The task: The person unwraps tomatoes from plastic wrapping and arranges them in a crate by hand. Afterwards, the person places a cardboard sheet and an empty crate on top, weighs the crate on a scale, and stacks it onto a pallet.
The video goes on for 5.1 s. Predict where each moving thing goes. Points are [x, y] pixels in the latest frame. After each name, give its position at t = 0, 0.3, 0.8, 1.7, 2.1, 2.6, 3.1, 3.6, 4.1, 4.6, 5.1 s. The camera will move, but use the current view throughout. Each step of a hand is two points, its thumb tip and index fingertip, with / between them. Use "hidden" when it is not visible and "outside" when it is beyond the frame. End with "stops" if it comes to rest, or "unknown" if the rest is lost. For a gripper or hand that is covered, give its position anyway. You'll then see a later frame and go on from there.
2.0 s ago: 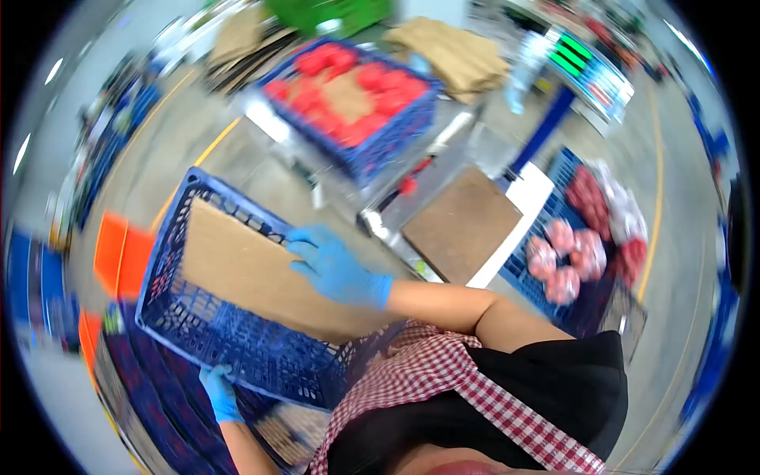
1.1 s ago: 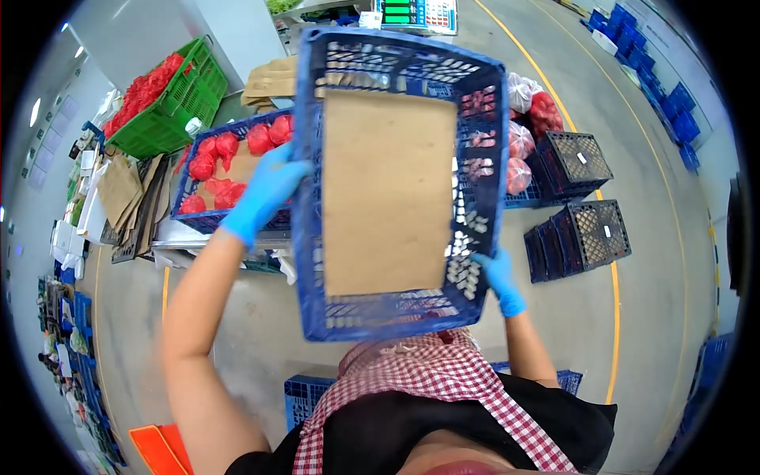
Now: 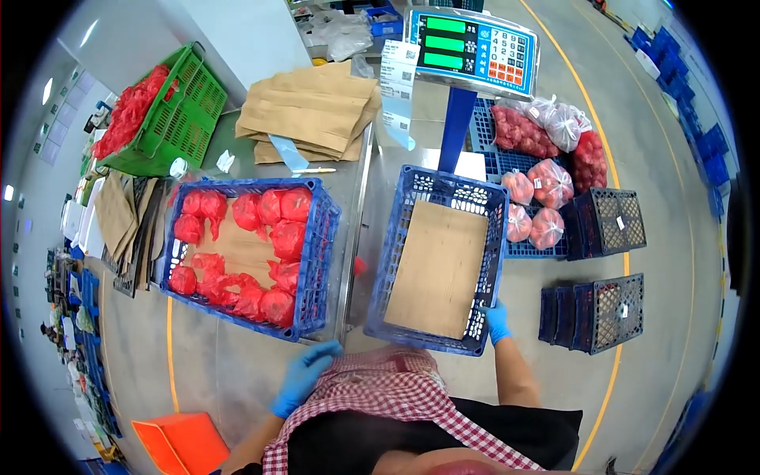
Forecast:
blue plastic crate with paper liner: [437, 261] [436, 263] [410, 260] stops
bunch of red plastic wrappers: hidden hidden hidden hidden hidden [212, 226] [218, 220] [225, 215] [233, 262] [194, 281] [214, 268]
left hand: [328, 360]/[332, 344] [239, 293]/[221, 267] [238, 237]/[228, 199] [233, 247]/[237, 236] [235, 253]/[237, 239] [216, 208]/[220, 205] [253, 234]/[254, 203] [230, 202]/[240, 199] [233, 273]/[237, 256] [227, 308]/[236, 284] [200, 250]/[204, 245]
right hand: [480, 308]/[487, 296] [479, 306]/[494, 294] [278, 263]/[286, 234] [377, 115]/[388, 102] [519, 58]/[533, 78] [457, 70]/[481, 69] [269, 220]/[268, 203] [249, 211]/[258, 210] [258, 286]/[266, 270] [235, 260]/[242, 239] [248, 317]/[248, 284]

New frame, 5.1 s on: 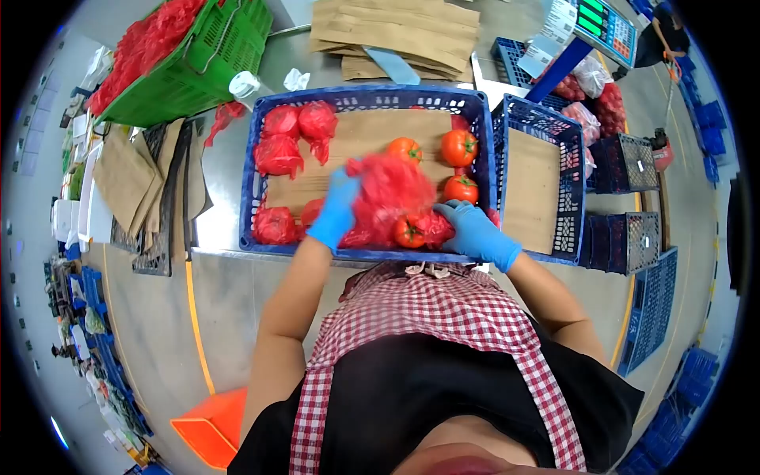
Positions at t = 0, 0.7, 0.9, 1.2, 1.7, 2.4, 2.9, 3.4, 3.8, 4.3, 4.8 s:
bunch of red plastic wrappers: [387, 192] [280, 179] [283, 148] [295, 157] [275, 129] [302, 166] [368, 149] [277, 191] [251, 210] [131, 23] [161, 15]
red tomato: [277, 156] [277, 156] [277, 156] [277, 156] [277, 156] [277, 156] [277, 156] [277, 156] [277, 156] [277, 156] [286, 168]
left hand: [364, 171]/[364, 164] [301, 184]/[292, 172] [285, 163]/[269, 133] [286, 169]/[285, 155] [295, 123]/[297, 115] [302, 160]/[296, 137] [280, 230]/[278, 214] [269, 158]/[279, 143] [248, 181]/[261, 161] [111, 26]/[102, 33] [301, 148]/[292, 107]
right hand: [445, 245]/[437, 206] [381, 124]/[372, 96] [305, 119]/[292, 100] [327, 140]/[318, 132] [353, 120]/[360, 109] [294, 135]/[289, 136] [393, 118]/[383, 118] [269, 175]/[265, 153] [244, 198]/[240, 158] [340, 157]/[341, 134] [362, 158]/[366, 110]

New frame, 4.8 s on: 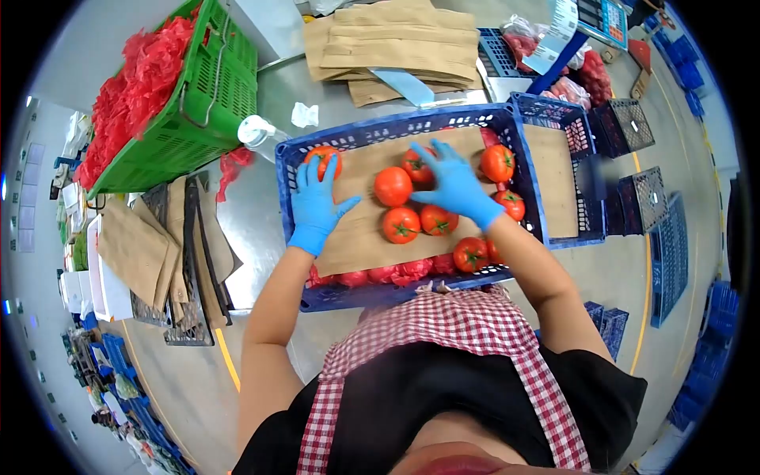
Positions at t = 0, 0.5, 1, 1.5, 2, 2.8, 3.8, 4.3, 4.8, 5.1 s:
red tomato: [322, 163] [330, 161] [359, 196] [390, 218] stops
red tomato: [327, 217] [340, 230] [352, 242] [390, 258] [441, 224] [503, 180] [542, 172] stops
red tomato: [418, 165] [418, 165] [418, 165] [418, 165] [418, 165] [418, 165] [453, 189] [460, 268] [505, 218] [594, 192]
red tomato: [400, 224] [400, 224] [400, 224] [400, 224] [395, 218] [512, 138] [556, 126] stops
red tomato: [438, 218] [438, 218] [438, 218] [438, 218] [441, 220] [529, 158] stops
red tomato: [498, 163] [498, 163] [498, 163] [498, 163] [498, 163] [498, 163] [504, 162] [558, 144] [585, 203] [585, 203]
red tomato: [471, 254] [471, 254] [471, 254] [471, 254] [471, 254] [471, 254] [471, 254] [471, 253] [482, 199] [588, 164]
red tomato: hidden hidden [546, 134] [555, 147] [560, 156] stops
left hand: [349, 194]/[332, 153] [339, 176]/[319, 142] [369, 208]/[336, 186] [438, 236]/[396, 203] [425, 231]/[403, 197] [578, 143]/[560, 127] [465, 199]/[452, 179] [488, 266]/[478, 234] [504, 204]/[491, 189] [601, 175]/[585, 158]
right hand: [420, 195]/[416, 146] [432, 181]/[427, 135] [567, 152]/[549, 137] [558, 151]/[557, 138] [468, 221]/[453, 206] [580, 158]/[562, 149] [526, 174]/[514, 151] [565, 154]/[563, 130] [558, 195]/[558, 185] [603, 171]/[584, 156]

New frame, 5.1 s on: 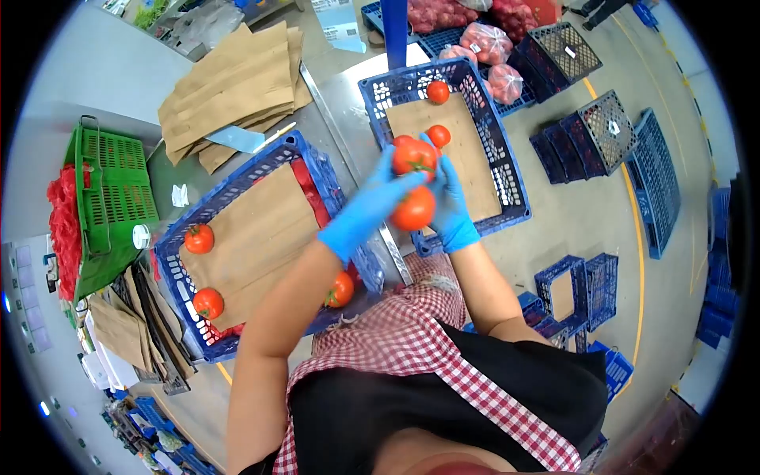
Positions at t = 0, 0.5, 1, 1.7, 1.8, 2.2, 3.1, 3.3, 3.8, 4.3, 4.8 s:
red tomato: [208, 303] [208, 303] [208, 303] [208, 303] [208, 303] [208, 303] [287, 221] [425, 173] [411, 182] stops
red tomato: [198, 239] [201, 235] [226, 225] [447, 191] stops
red tomato: [412, 208] [466, 198] hidden hidden hidden [474, 207] stops
red tomato: [329, 245] [329, 245] [329, 245] [333, 245] [332, 245] [380, 181] [458, 169] stops
red tomato: [414, 160] [470, 180] [449, 148] stops
red tomato: [338, 289] [338, 289] [338, 289] [345, 288] [342, 289] [401, 234] [488, 179] stops
left hand: [419, 179]/[407, 154] [225, 232]/[193, 221] [233, 230]/[217, 222] [345, 260]/[316, 228] [342, 260]/[316, 229] [368, 209]/[346, 179] [279, 223]/[269, 199] [337, 213]/[327, 183] [310, 277]/[297, 260] [303, 280]/[294, 267] [237, 291]/[217, 284]
right hand: [444, 159]/[416, 146] [480, 189]/[481, 184] [341, 197]/[336, 175] [452, 177]/[455, 177] [441, 177]/[444, 172] [407, 183]/[374, 178] [400, 187]/[371, 182] [450, 161]/[416, 157] [457, 237]/[455, 244] [469, 237]/[469, 233] [480, 235]/[479, 241]

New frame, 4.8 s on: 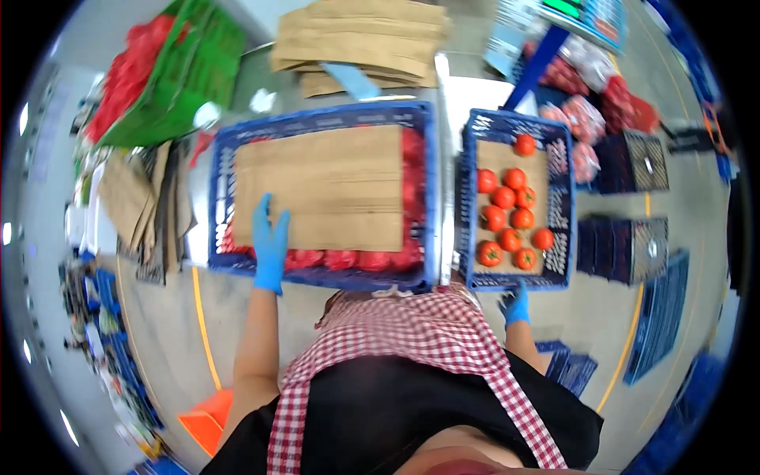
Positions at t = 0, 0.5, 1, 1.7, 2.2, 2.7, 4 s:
bunch of red plastic wrappers: hidden hidden hidden hidden hidden [261, 173] [306, 235]
left hand: [290, 216]/[271, 199] [278, 212]/[235, 197] [214, 205]/[208, 193] [328, 203]/[317, 179] [316, 200]/[308, 175] [243, 164]/[250, 154] [314, 210]/[316, 204]
right hand: [516, 280]/[511, 284] [407, 204]/[413, 185] [401, 175]/[411, 139] [340, 141]/[349, 134] [340, 195]/[341, 183] [345, 149]/[343, 145] [354, 225]/[354, 221]

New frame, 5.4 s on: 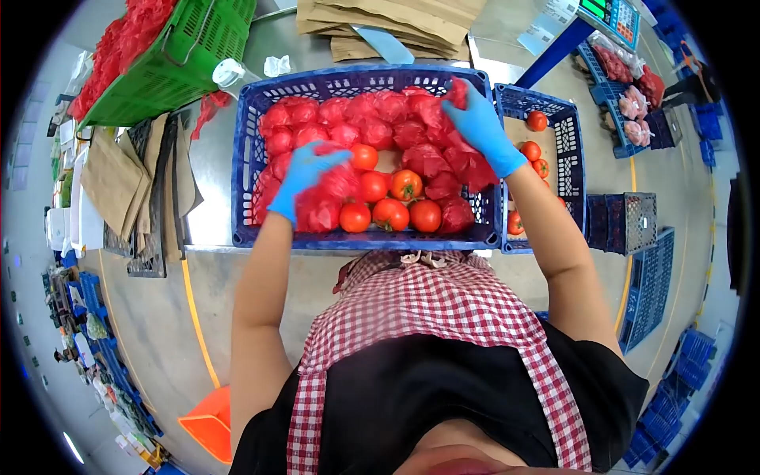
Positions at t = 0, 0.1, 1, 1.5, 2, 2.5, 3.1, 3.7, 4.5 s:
bunch of red plastic wrappers: [323, 190] [347, 200] [365, 161] [255, 130] [329, 174] [103, 21] [145, 6] hidden hidden
red tomato: hidden hidden hidden [389, 159] [389, 159] [389, 159] [389, 159] [405, 163] [522, 209]
red tomato: [405, 184] [405, 184] [405, 184] [405, 184] [405, 184] [405, 184] [412, 190] [419, 196] [526, 225]
red tomato: hidden hidden [432, 180] [432, 180] [432, 180] [432, 180] [442, 177] [514, 154] [514, 154]
left hand: [343, 156]/[343, 145] [379, 177]/[371, 143] [366, 129]/[373, 117] [277, 130]/[292, 113] [311, 122]/[331, 113] unknown
right hand: [438, 114]/[448, 103] [424, 143]/[438, 124] [363, 145]/[359, 123] [304, 86]/[290, 82] [308, 106]/[310, 124] [297, 63]/[322, 20] [389, 186]/[390, 143] [412, 200]/[390, 150] [523, 217]/[520, 192]

